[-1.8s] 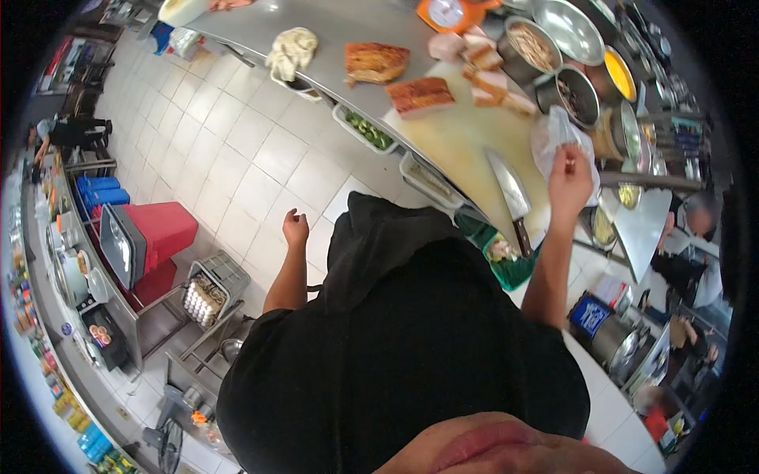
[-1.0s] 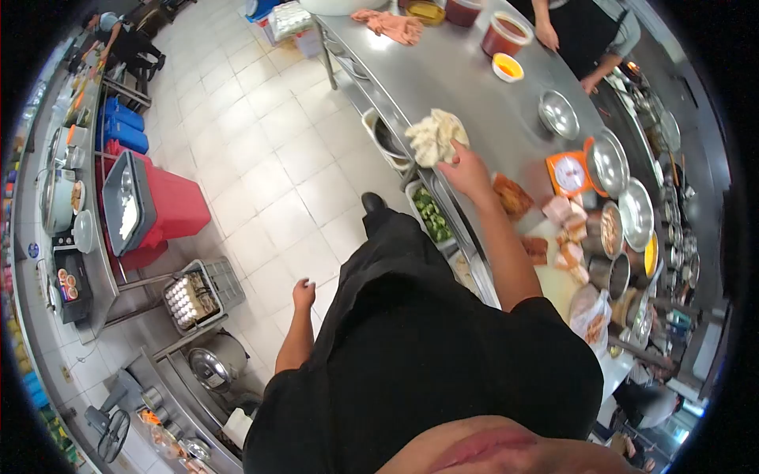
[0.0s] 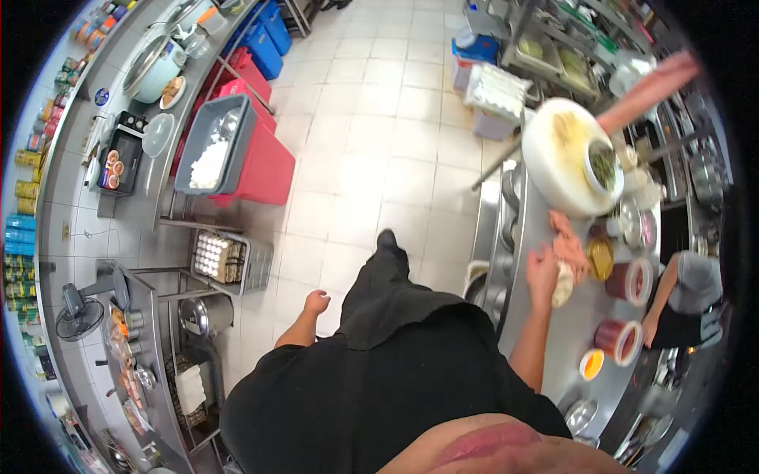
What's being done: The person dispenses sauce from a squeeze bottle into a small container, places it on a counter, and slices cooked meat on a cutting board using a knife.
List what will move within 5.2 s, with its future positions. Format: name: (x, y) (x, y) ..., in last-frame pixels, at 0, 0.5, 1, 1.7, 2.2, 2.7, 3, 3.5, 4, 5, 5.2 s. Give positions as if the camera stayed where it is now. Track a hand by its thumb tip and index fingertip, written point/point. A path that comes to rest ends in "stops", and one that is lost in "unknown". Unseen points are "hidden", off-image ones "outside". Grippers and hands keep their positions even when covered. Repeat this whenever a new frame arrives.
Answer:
left hand: (330, 296)/(325, 292) (347, 146)/(346, 143) (327, 131)/(322, 133) (334, 50)/(329, 54) outside outside outside outside outside outside outside
right hand: (532, 252)/(541, 245) (463, 202)/(466, 201) (468, 142)/(469, 144) (444, 47)/(446, 51) (443, 27)/(443, 30) outside outside outside outside outside outside

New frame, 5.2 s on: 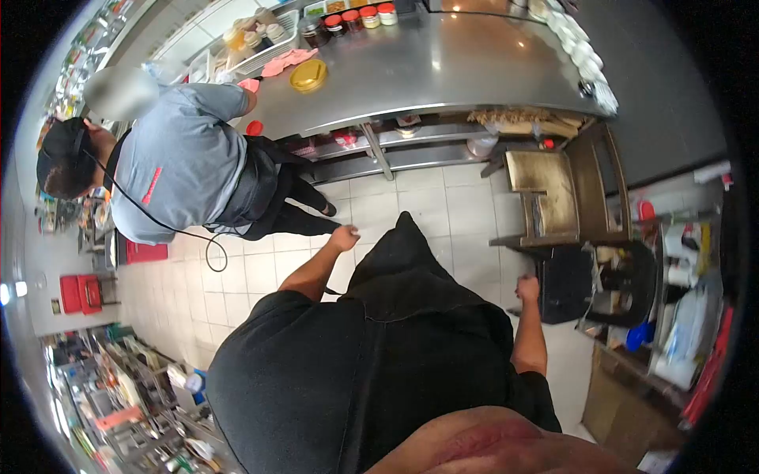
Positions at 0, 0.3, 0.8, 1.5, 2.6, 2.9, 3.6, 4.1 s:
small white sauce dish: hidden hidden hidden hidden (401, 54) (366, 51) stops
left hand: (360, 238)/(356, 230) (360, 238)/(355, 234) (381, 151)/(377, 148) (400, 170)/(390, 173) (364, 183)/(357, 186) (358, 253)/(353, 259) (329, 239)/(326, 246) (333, 241)/(329, 250)
right hand: (519, 279)/(518, 279) (517, 181)/(521, 178) (515, 53)/(519, 52) (551, 24)/(557, 24) (408, 53)/(407, 49) (356, 36)/(359, 29) (241, 26)/(235, 18) (234, 20)/(233, 10)

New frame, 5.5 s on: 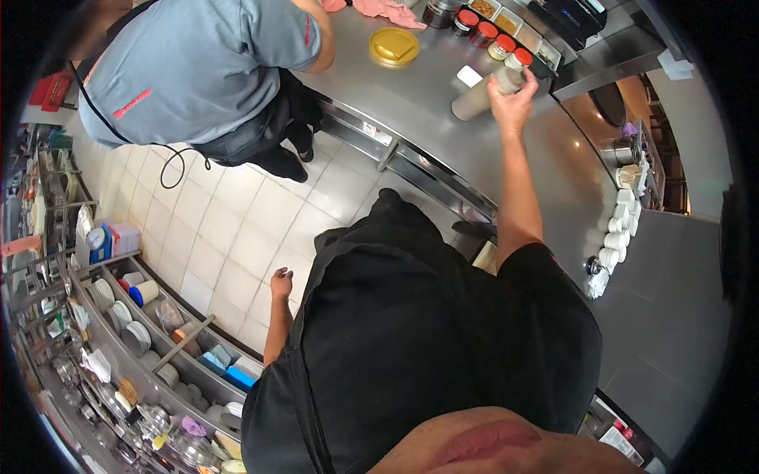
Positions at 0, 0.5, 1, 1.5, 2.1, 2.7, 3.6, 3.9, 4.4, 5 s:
translucent squeeze bottle: (487, 94) (491, 83) (509, 102) (510, 95) (513, 91) (515, 91) (510, 81) (492, 29) outside outside
left hand: (292, 271)/(286, 267) (293, 255)/(288, 251) (302, 255)/(296, 251) (303, 257)/(298, 253) (301, 258)/(295, 254) (301, 258)/(296, 255) (295, 256)/(288, 251) (294, 247)/(288, 243) (320, 279)/(313, 278) (338, 273)/(329, 274)
right hand: (490, 77)/(526, 70) (477, 87)/(507, 74) (507, 113)/(508, 86) (511, 107)/(507, 82) (518, 95)/(509, 79) (520, 97)/(512, 81) (497, 82)/(515, 71) (477, 25)/(499, 19) outside outside

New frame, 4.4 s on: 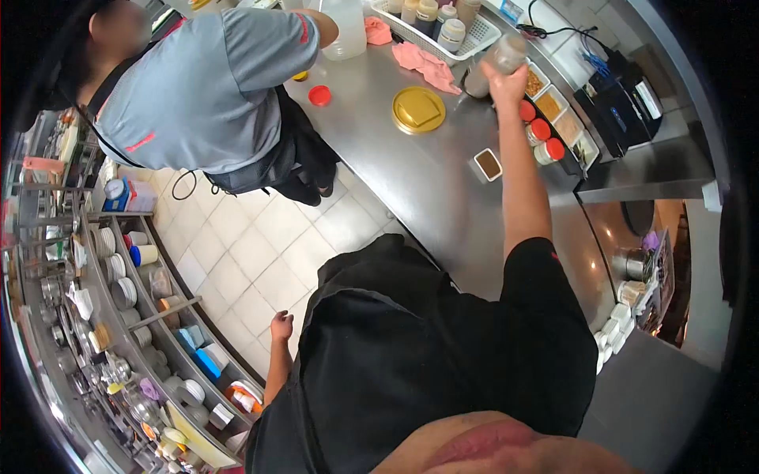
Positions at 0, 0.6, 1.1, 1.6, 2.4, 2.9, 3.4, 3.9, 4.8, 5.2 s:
small white sauce dish: (489, 165) (489, 165) (489, 165) (483, 161) (244, 245) (151, 229) (110, 182) (112, 130) (95, 94) (84, 98)
translucent squeeze bottle: (496, 64) (478, 22) hidden hidden hidden hidden hidden hidden hidden hidden
left hand: (291, 314)/(286, 310) (305, 317)/(299, 314) (298, 305)/(293, 301) (298, 299)/(293, 293) (262, 351)/(260, 349) (235, 339)/(235, 338) (184, 300)/(186, 302) (122, 237)/(124, 239) (102, 166)/(104, 169) (89, 147)/(91, 149)
right hand: (482, 60)/(510, 52) (460, 18)/(485, 19) (488, 150)/(511, 137) (475, 166)/(495, 148) (243, 258)/(239, 227) (152, 237)/(143, 216) (111, 189)/(106, 174) (111, 137)/(111, 123) (94, 97)/(95, 88) (83, 100)/(83, 94)

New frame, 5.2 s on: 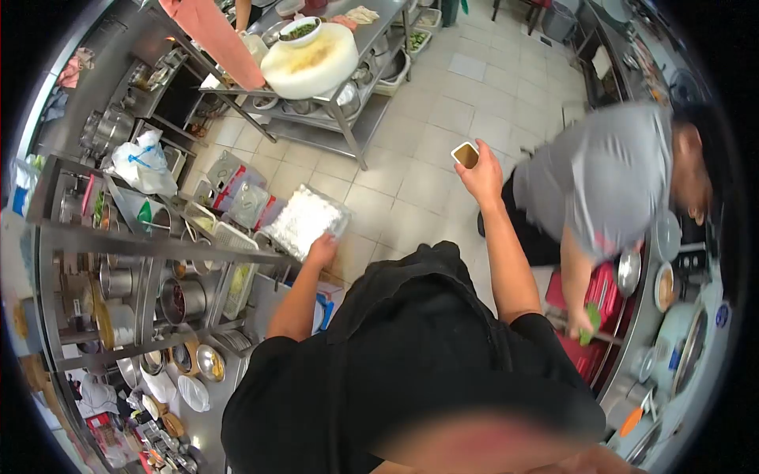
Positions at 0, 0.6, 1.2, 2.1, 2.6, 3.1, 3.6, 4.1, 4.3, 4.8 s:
cream cloth: (362, 15) (362, 15) (362, 15) outside outside outside outside stops
small white sauce dish: (466, 155) (457, 56) (449, 8) outside outside stops
left hand: (336, 243)/(333, 236) (364, 119)/(361, 115) (378, 16)/(369, 10) outside outside outside outside outside outside outside
right hand: (460, 165)/(479, 140) (451, 59)/(464, 46) (445, 9)/(453, 1) outside outside outside outside outside stops

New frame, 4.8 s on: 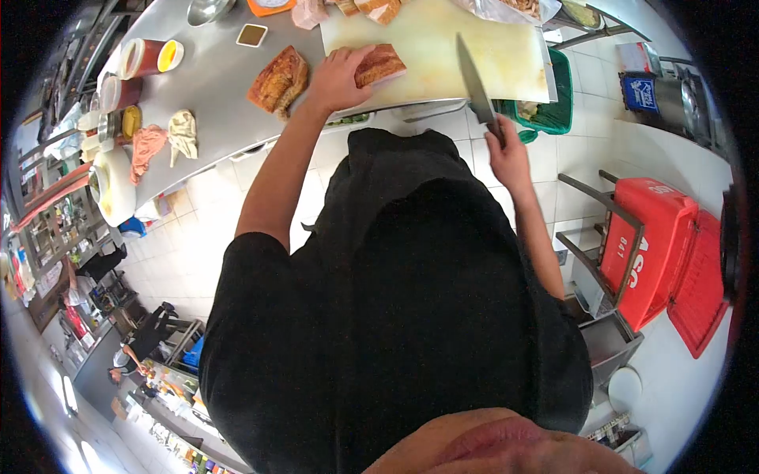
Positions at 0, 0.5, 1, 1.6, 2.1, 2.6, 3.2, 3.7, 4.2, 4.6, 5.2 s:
large kitchen knife: (478, 90) (411, 65) (389, 66) (388, 64) (385, 66) stops
left hand: (370, 84)/(369, 45) (319, 59)/(310, 42) (321, 69)/(315, 55) (341, 63)/(336, 50) (339, 65)/(335, 52) (337, 63)/(333, 51) (325, 64)/(321, 51) (327, 63)/(324, 50) (336, 64)/(332, 51) (336, 65)/(332, 53) (353, 66)/(348, 51)
right hand: (488, 133)/(496, 114) (431, 113)/(431, 75) (411, 114)/(406, 79) (409, 114)/(405, 75) (406, 115)/(402, 79) (405, 115)/(401, 77) (404, 114)/(400, 76) (403, 113)/(397, 74) stops

